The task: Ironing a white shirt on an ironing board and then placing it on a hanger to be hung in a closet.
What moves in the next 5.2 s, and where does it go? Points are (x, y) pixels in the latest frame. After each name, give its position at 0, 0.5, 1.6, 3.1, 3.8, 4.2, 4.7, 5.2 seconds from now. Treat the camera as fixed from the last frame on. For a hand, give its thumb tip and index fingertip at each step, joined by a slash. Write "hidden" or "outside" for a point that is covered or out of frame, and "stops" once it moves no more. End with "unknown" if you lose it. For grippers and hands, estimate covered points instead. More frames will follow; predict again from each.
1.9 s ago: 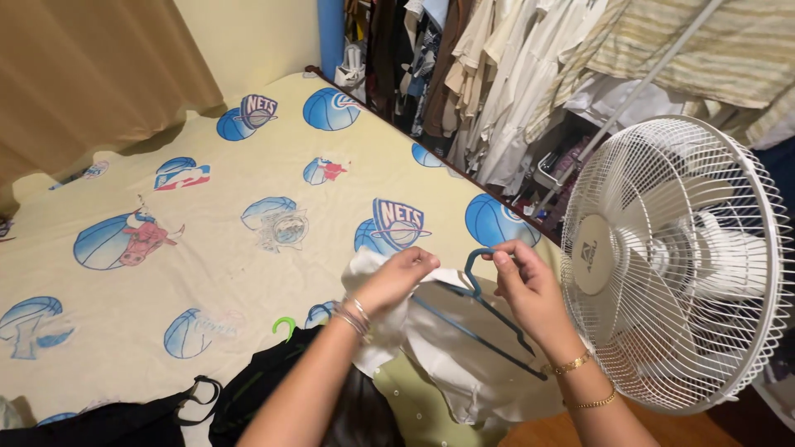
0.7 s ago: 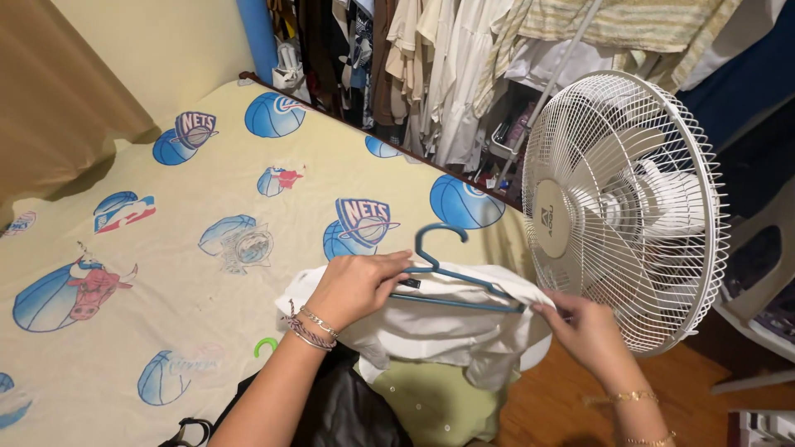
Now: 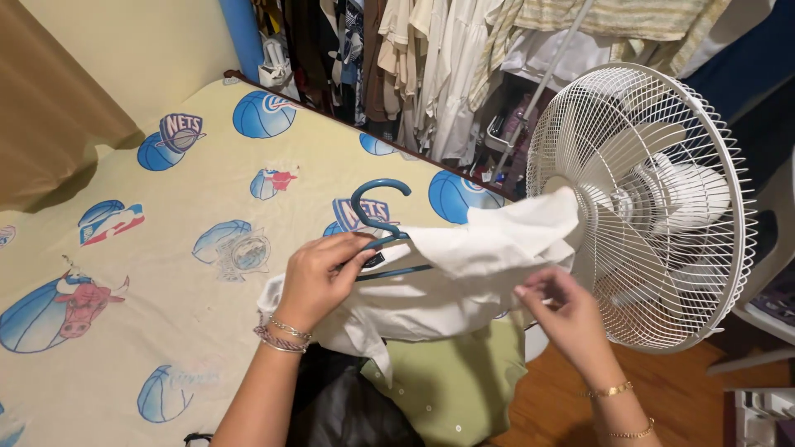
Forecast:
white collared shirt: (435, 279) (423, 298) (429, 272) (480, 295) (584, 354) (719, 395) (733, 312) (773, 344)
blue plastic hanger: (388, 248) (392, 256) (429, 246) (506, 261) (630, 329) outside outside outside
left hand: (370, 253)/(369, 247) (371, 263)/(371, 254) (404, 251)/(408, 242) (489, 259)/(498, 232) (536, 336)/(525, 327) (556, 366)/(536, 345) (515, 190)/(515, 190) (676, 264)/(717, 232)
right hand: (513, 303)/(514, 298) (555, 285)/(559, 278) (478, 279)/(502, 273) (520, 300)/(524, 278) (648, 355)/(646, 337) outside outside outside

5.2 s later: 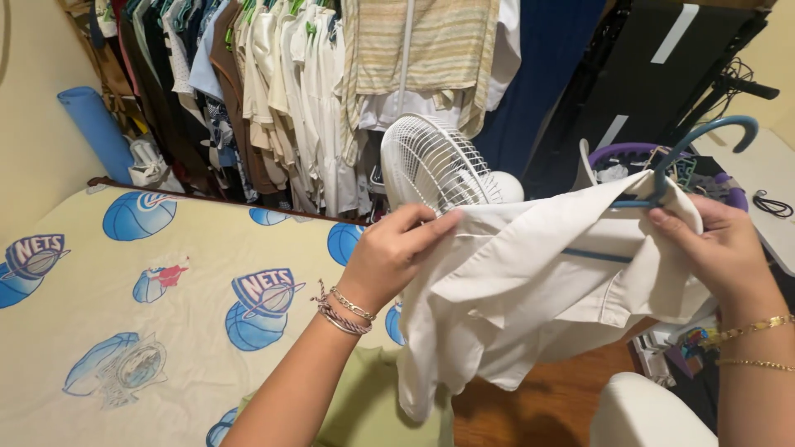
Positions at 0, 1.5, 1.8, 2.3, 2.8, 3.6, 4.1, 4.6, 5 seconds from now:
white collared shirt: (547, 279) (554, 306) (534, 335) (515, 309) (473, 305) (484, 308) (482, 305) (481, 350) (474, 355)
blue plastic hanger: (640, 214) (606, 278) (556, 297) (578, 277) (526, 273) (518, 270) (518, 260) (500, 286) (487, 299)
left hand: (450, 244)/(460, 213) (475, 291)/(451, 274) (508, 293)/(491, 292) (468, 331)/(450, 315) (500, 418)/(501, 384) (469, 352)/(463, 336) (469, 345)/(448, 306) (462, 323)/(456, 323) (471, 334)/(463, 337)
right hand: (655, 219)/(651, 204) (633, 285)/(623, 279) (576, 303)/(568, 295) (604, 280)/(585, 271) (551, 273)/(536, 263) (537, 279)/(523, 253) (540, 269)/(518, 242) (508, 356)/(490, 291) (501, 331)/(491, 335)

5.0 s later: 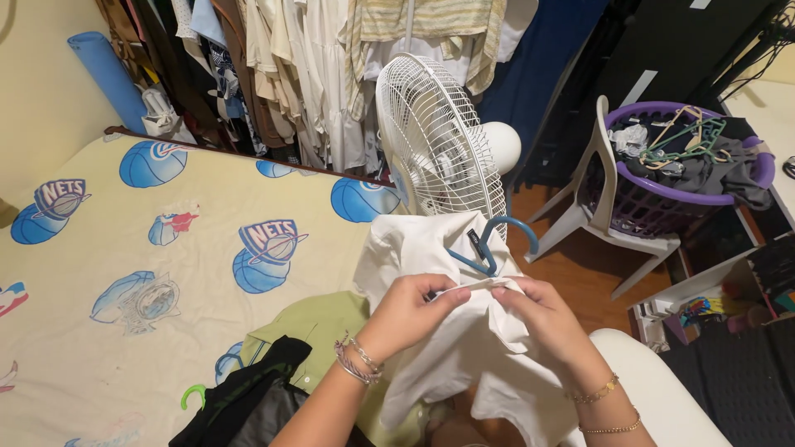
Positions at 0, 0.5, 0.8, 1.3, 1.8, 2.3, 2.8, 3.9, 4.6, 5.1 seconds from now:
white collared shirt: (466, 317) (454, 324) (467, 345) (458, 339) (445, 338) (436, 320) (430, 317) (415, 310) (381, 314) (400, 288)
blue plastic hanger: (484, 263) (482, 278) (483, 290) (464, 292) (464, 289) (454, 301) (460, 299) (434, 281) (403, 271) (414, 258)
left hand: (464, 295)/(456, 298) (456, 303)/(453, 304) (466, 318)/(462, 308) (439, 312)/(432, 308) (454, 319)/(452, 308) (444, 328)/(446, 308) (444, 332)/(443, 330) (413, 316)/(410, 314) (387, 306)/(385, 304) (393, 291)/(392, 288)
right hand: (496, 296)/(486, 299) (535, 282)/(484, 312) (483, 320)/(481, 326) (485, 308)/(472, 309) (467, 311)/(454, 315) (454, 334)/(454, 335) (453, 332)/(460, 333) (422, 316)/(424, 313) (396, 313)/(400, 305) (402, 294)/(408, 289)

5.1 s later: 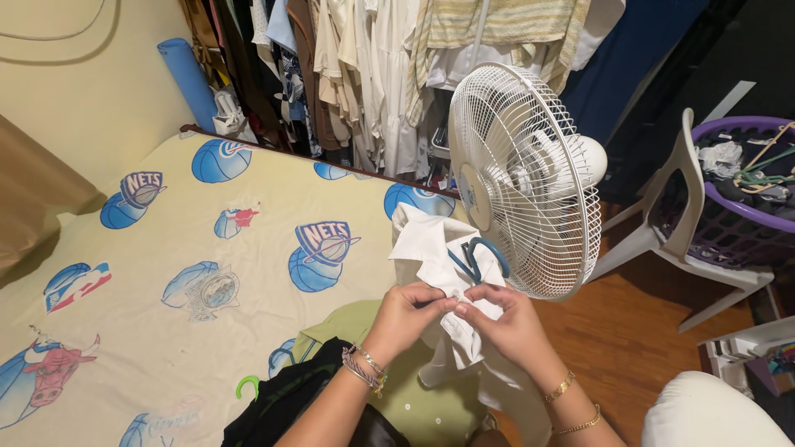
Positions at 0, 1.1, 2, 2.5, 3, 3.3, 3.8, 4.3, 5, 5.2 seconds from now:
white collared shirt: (457, 304) (441, 286) (419, 292) (449, 286) (436, 310) (425, 315) (443, 322) (425, 306) stops
blue plastic hanger: (473, 274) (460, 252) (439, 258) (468, 243) (476, 257) (477, 255) (436, 276) (405, 252) (436, 259) (437, 257)
left hand: (450, 306)/(448, 303) (436, 291)/(433, 283) (407, 297)/(405, 288) (377, 286)/(359, 252) (402, 265)/(401, 258) (395, 243)/(391, 241) (427, 282)/(425, 258) (391, 254)/(379, 245) (416, 261)/(404, 250) (419, 259)/(407, 248)
right hand: (459, 310)/(464, 305) (447, 289)/(452, 287) (428, 289)/(430, 290) (479, 254)/(499, 235) (486, 257)/(488, 216) (489, 251)/(487, 246) (448, 276)/(447, 267) (524, 300)/(522, 280) (482, 289)/(483, 259) (474, 280)/(479, 245)

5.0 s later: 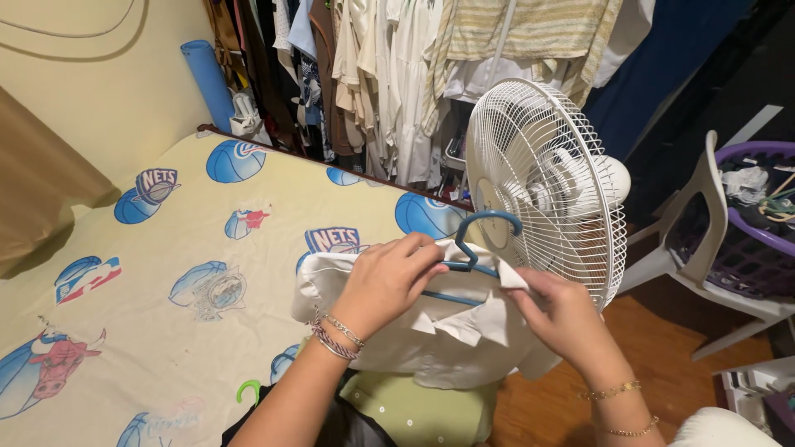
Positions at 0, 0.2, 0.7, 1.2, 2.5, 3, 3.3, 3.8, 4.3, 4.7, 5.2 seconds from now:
white collared shirt: (441, 320) (446, 318) (495, 316) (619, 332) hidden hidden hidden (634, 130) (595, 112) (579, 78) (542, 92)
blue plastic hanger: (462, 269) (464, 267) (570, 273) outside hidden hidden hidden (638, 71) (594, 80) (569, 55) (510, 84)
left hand: (444, 270)/(433, 258) (447, 268)/(435, 256) (438, 291)/(425, 244) (426, 397)/(420, 381) (503, 206)/(484, 189) (596, 217)/(594, 182) (591, 190)/(575, 187) (590, 221)/(586, 207) (650, 164)/(647, 159) (600, 91)/(565, 93) (543, 104)/(527, 99)
right hand: (506, 301)/(507, 271) (501, 292)/(506, 257) (601, 218)/(575, 230) outside unknown

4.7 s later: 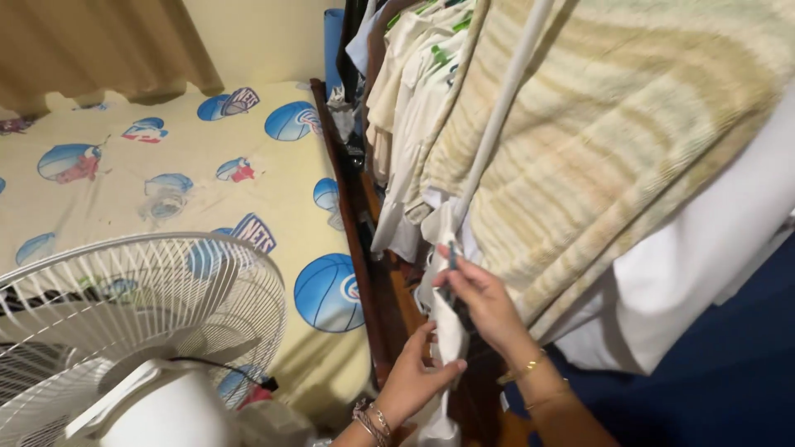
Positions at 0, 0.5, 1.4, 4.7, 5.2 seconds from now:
white collared shirt: (447, 323) (421, 293) (423, 236) hidden hidden
blue plastic hanger: (452, 283) (409, 251) (429, 198) hidden hidden
left hand: (461, 367)/(435, 322) (421, 309)/(409, 284) (456, 237)/(437, 236) (478, 122)/(494, 105) (489, 113)/(499, 119)
right hand: (451, 278)/(440, 253) (431, 263)/(427, 246) (457, 289)/(452, 277) unknown

